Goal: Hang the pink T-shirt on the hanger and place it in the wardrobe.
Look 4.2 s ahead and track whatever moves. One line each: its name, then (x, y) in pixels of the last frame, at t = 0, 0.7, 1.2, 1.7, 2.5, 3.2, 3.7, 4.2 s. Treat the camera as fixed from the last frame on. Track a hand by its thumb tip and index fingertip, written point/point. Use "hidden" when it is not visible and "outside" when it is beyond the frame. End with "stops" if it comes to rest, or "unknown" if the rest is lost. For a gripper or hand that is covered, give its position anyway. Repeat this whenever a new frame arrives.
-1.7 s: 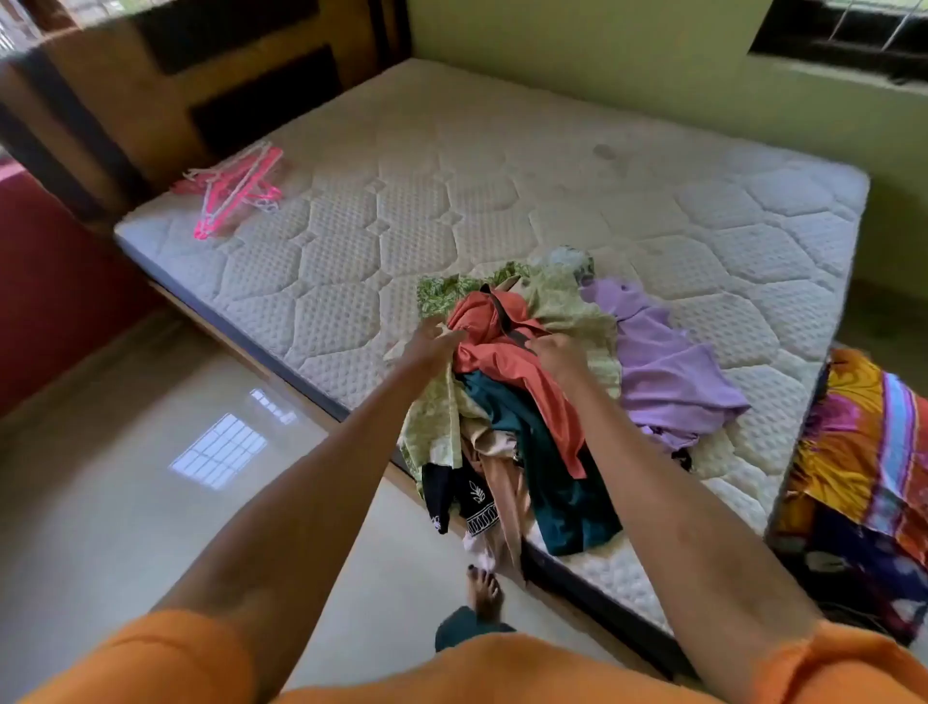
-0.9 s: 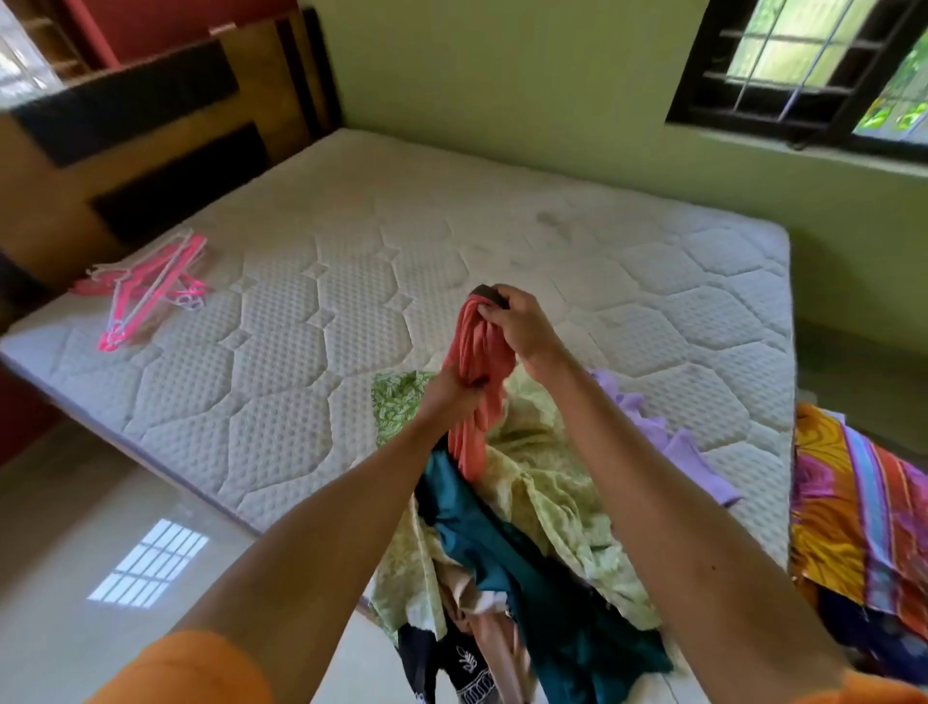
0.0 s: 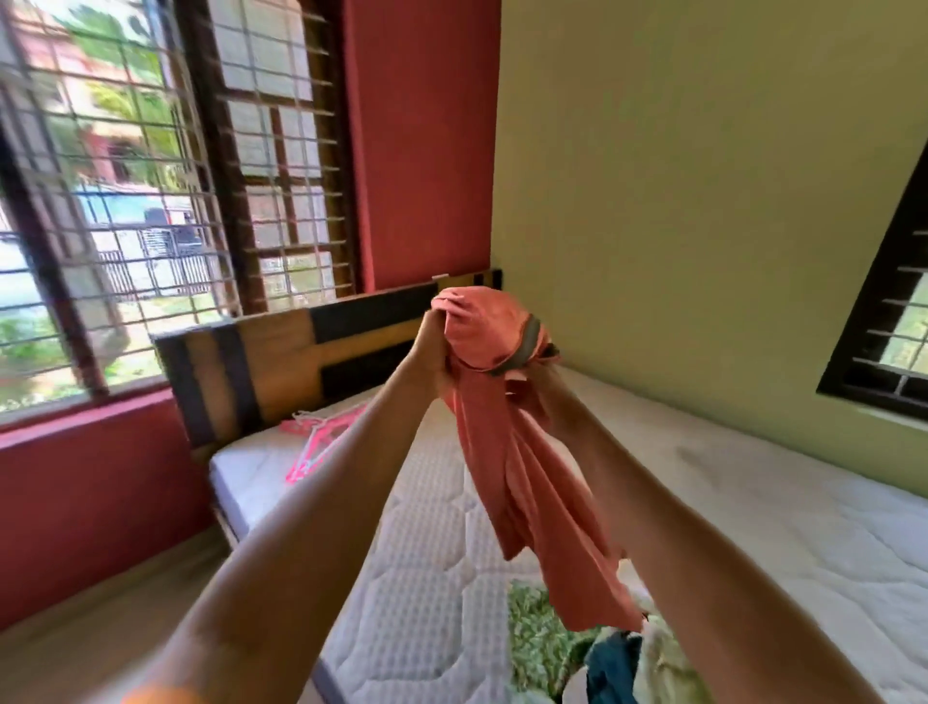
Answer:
pink T-shirt: (515, 435) (236, 375) (273, 371) (270, 323) (291, 318) (287, 340) (282, 346) (276, 381)
left hand: (446, 300)/(484, 315) (200, 291)/(212, 295) (235, 286)/(234, 290) (275, 301)/(276, 287) (306, 244)/(301, 242) (299, 264)/(299, 255) (262, 280)/(259, 278) (254, 369)/(259, 368)
right hand: (508, 365)/(497, 353) (326, 272)/(334, 279) (317, 247)/(326, 252) (303, 274)/(294, 276) (312, 324)/(327, 333) (299, 320)/(311, 318) (328, 298)/(321, 295) (309, 351)/(305, 352)

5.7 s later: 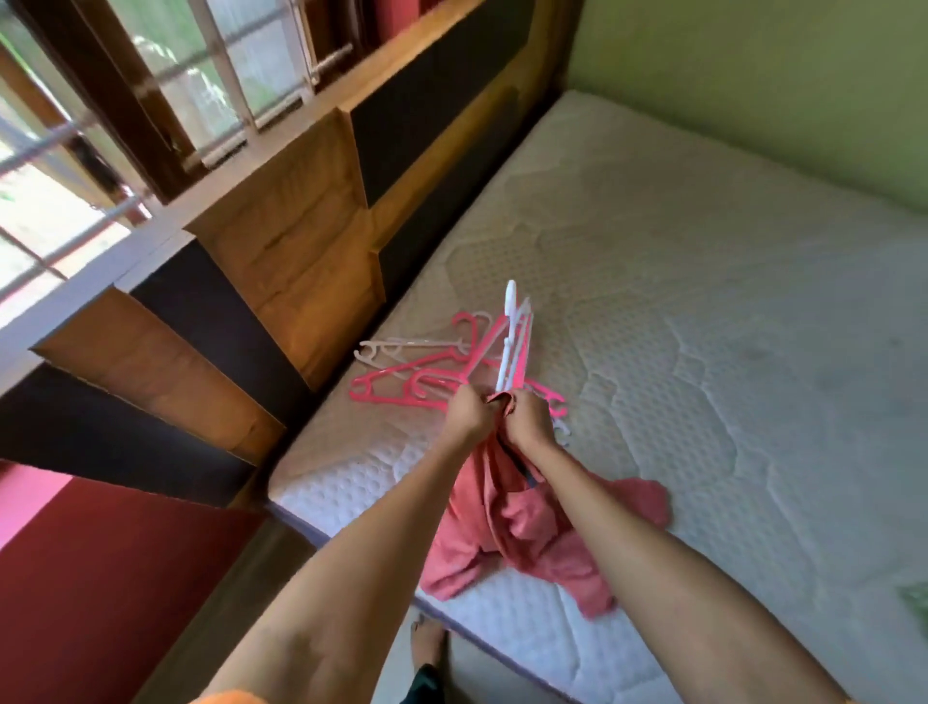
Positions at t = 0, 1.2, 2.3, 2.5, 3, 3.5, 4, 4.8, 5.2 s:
pink T-shirt: (519, 523) (641, 427) (812, 371) (882, 381) (816, 387) (829, 391) (862, 344) (847, 380) (856, 375)
left hand: (502, 400)/(496, 416) (751, 11)/(740, 26) outside unknown
right hand: (502, 403)/(496, 406) outside outside outside outside outside outside outside outside

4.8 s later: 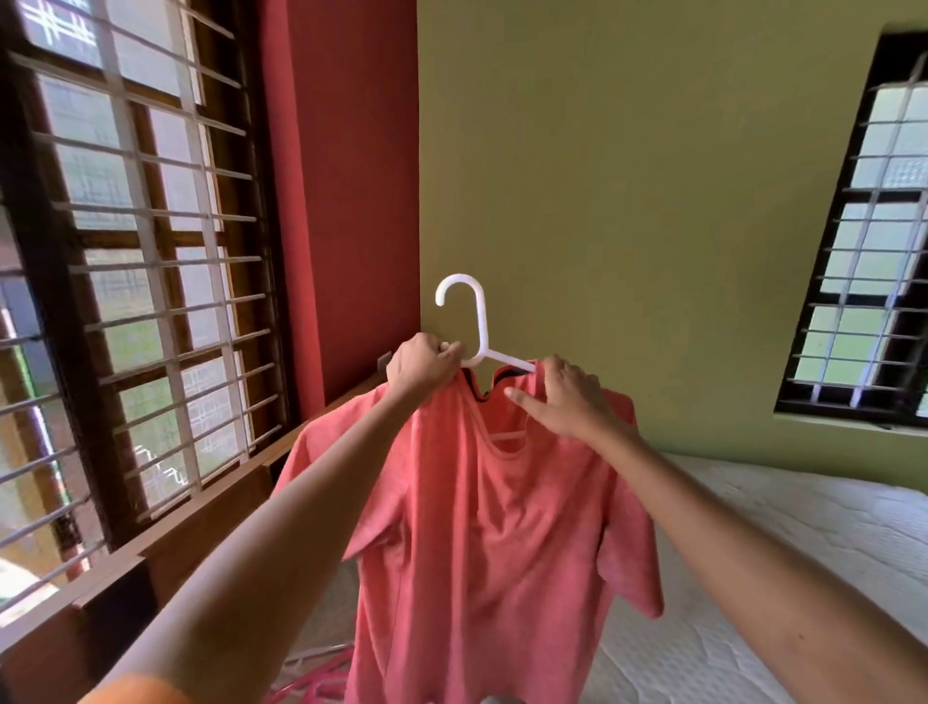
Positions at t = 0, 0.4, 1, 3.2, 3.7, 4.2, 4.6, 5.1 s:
pink T-shirt: (478, 537) (480, 533) (415, 602) hidden hidden hidden hidden hidden
white plastic hanger: (481, 363) (469, 358) (334, 376) hidden hidden hidden hidden hidden
left hand: (454, 348)/(443, 369) (395, 388)/(382, 386) (232, 432)/(235, 431) unknown
right hand: (511, 389)/(545, 377) (538, 375)/(536, 372) (412, 368)/(392, 364) unknown

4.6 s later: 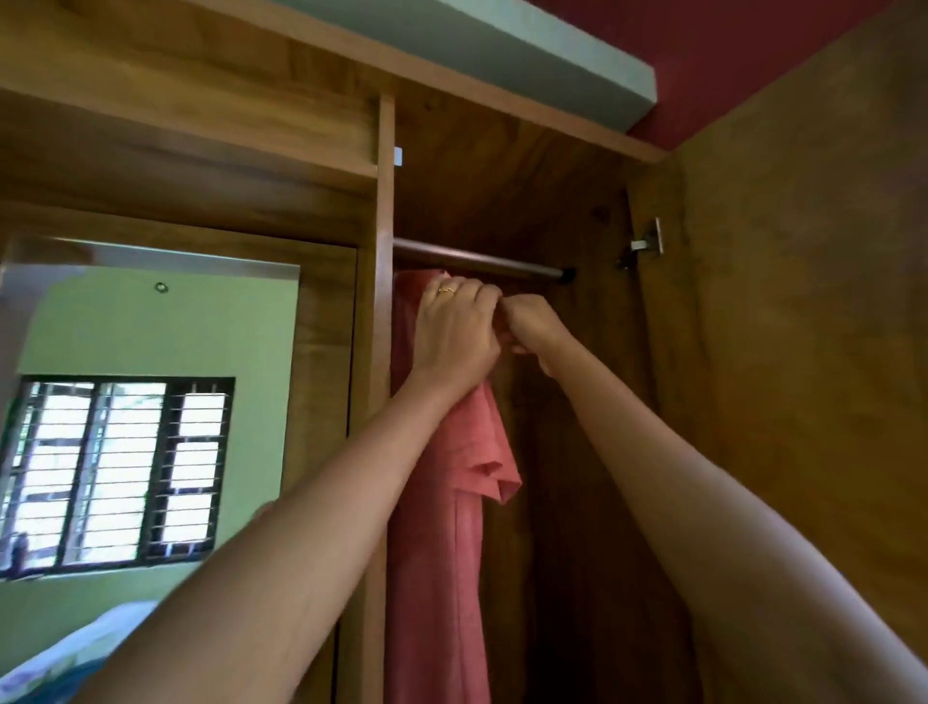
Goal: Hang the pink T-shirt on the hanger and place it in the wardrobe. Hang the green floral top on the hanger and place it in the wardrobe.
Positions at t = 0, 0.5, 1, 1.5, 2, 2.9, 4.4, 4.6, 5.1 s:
pink T-shirt: (442, 494) (425, 579) hidden hidden hidden hidden hidden hidden hidden
left hand: (485, 309)/(495, 293) (739, 658)/(746, 606) unknown
right hand: (491, 302)/(486, 319) outside unknown

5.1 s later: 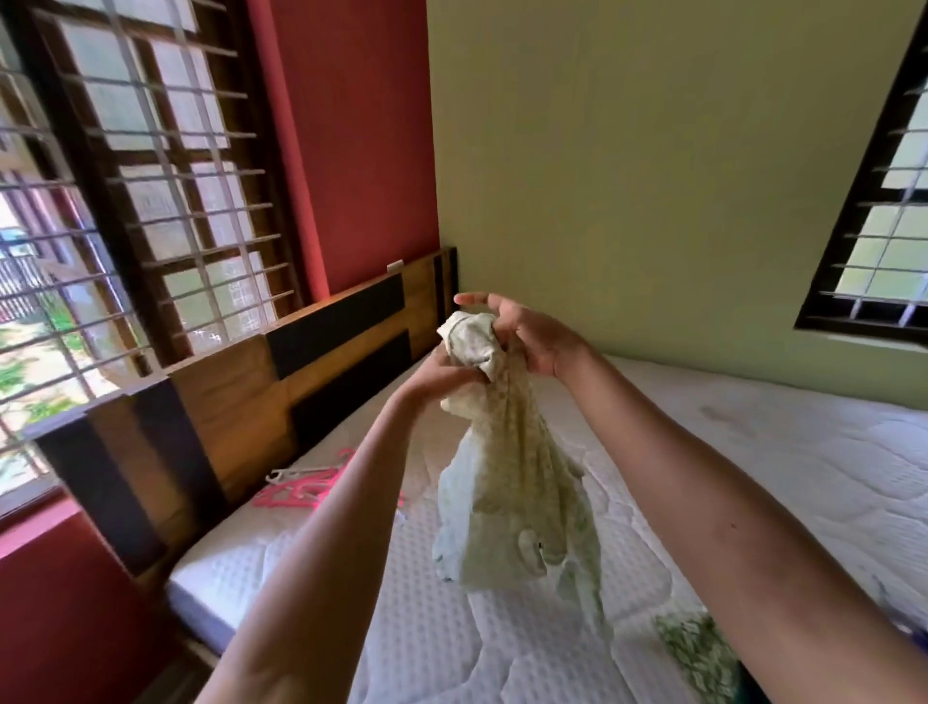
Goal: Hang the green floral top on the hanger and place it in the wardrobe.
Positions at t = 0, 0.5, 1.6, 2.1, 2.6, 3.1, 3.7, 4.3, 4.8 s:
pale green floral top: (508, 472) (485, 460) (503, 422) (533, 460) (469, 486) (377, 458) (346, 499) (297, 531) (322, 530)
left hand: (490, 382)/(483, 345) (394, 315)/(404, 296) (469, 349)/(469, 371) (441, 353)/(442, 343) (389, 361)/(336, 353) (335, 396)/(323, 405) (299, 487)/(297, 497) (286, 514)/(287, 526) (284, 524)/(285, 534)
right hand: (495, 338)/(460, 305) (541, 368)/(540, 372) (522, 347)/(515, 347) (469, 382)/(478, 377) (467, 365)/(446, 362) (453, 319)/(450, 315) (385, 449)/(393, 459) (330, 515)/(323, 521) (316, 535)/(328, 533)

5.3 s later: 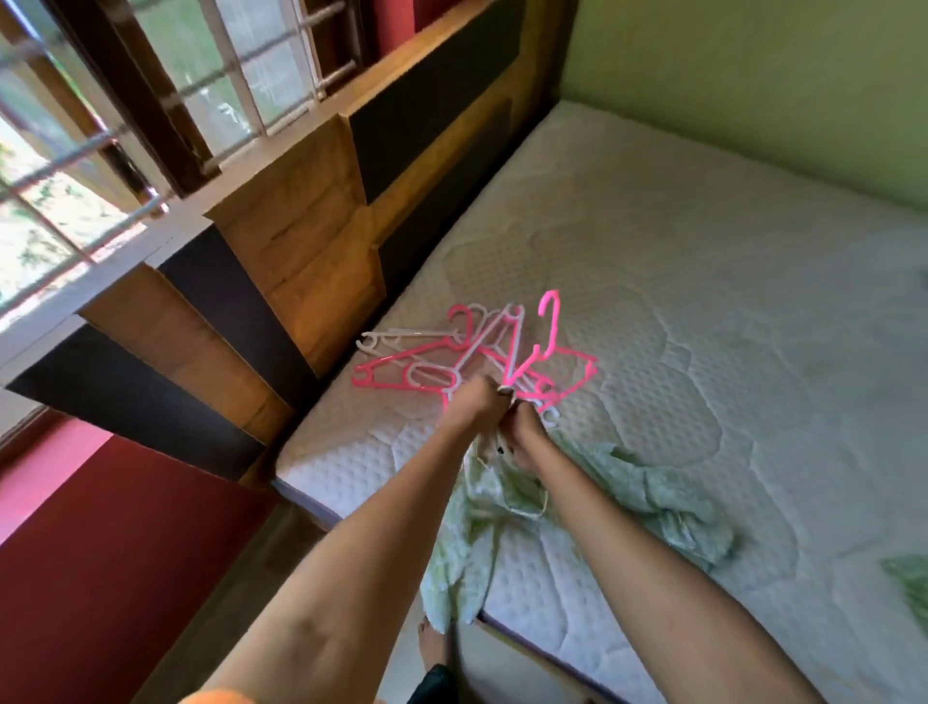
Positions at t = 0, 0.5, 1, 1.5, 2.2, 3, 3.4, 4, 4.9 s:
pale green floral top: (558, 494) (657, 500) (716, 459) (682, 407) (765, 398) (722, 386) (696, 363) (795, 373) (847, 397)
pink plastic hanger: (539, 377) (793, 334) outside outside outside outside outside (925, 79) outside
left hand: (503, 396)/(498, 407) (677, 324)/(691, 313) (714, 132)/(725, 129) (836, 100)/(816, 92) outside outside outside outside/(920, 70) outside
right hand: (497, 411)/(492, 411) (786, 320)/(856, 290) outside outside outside outside (834, 357)/(849, 331) outside outside

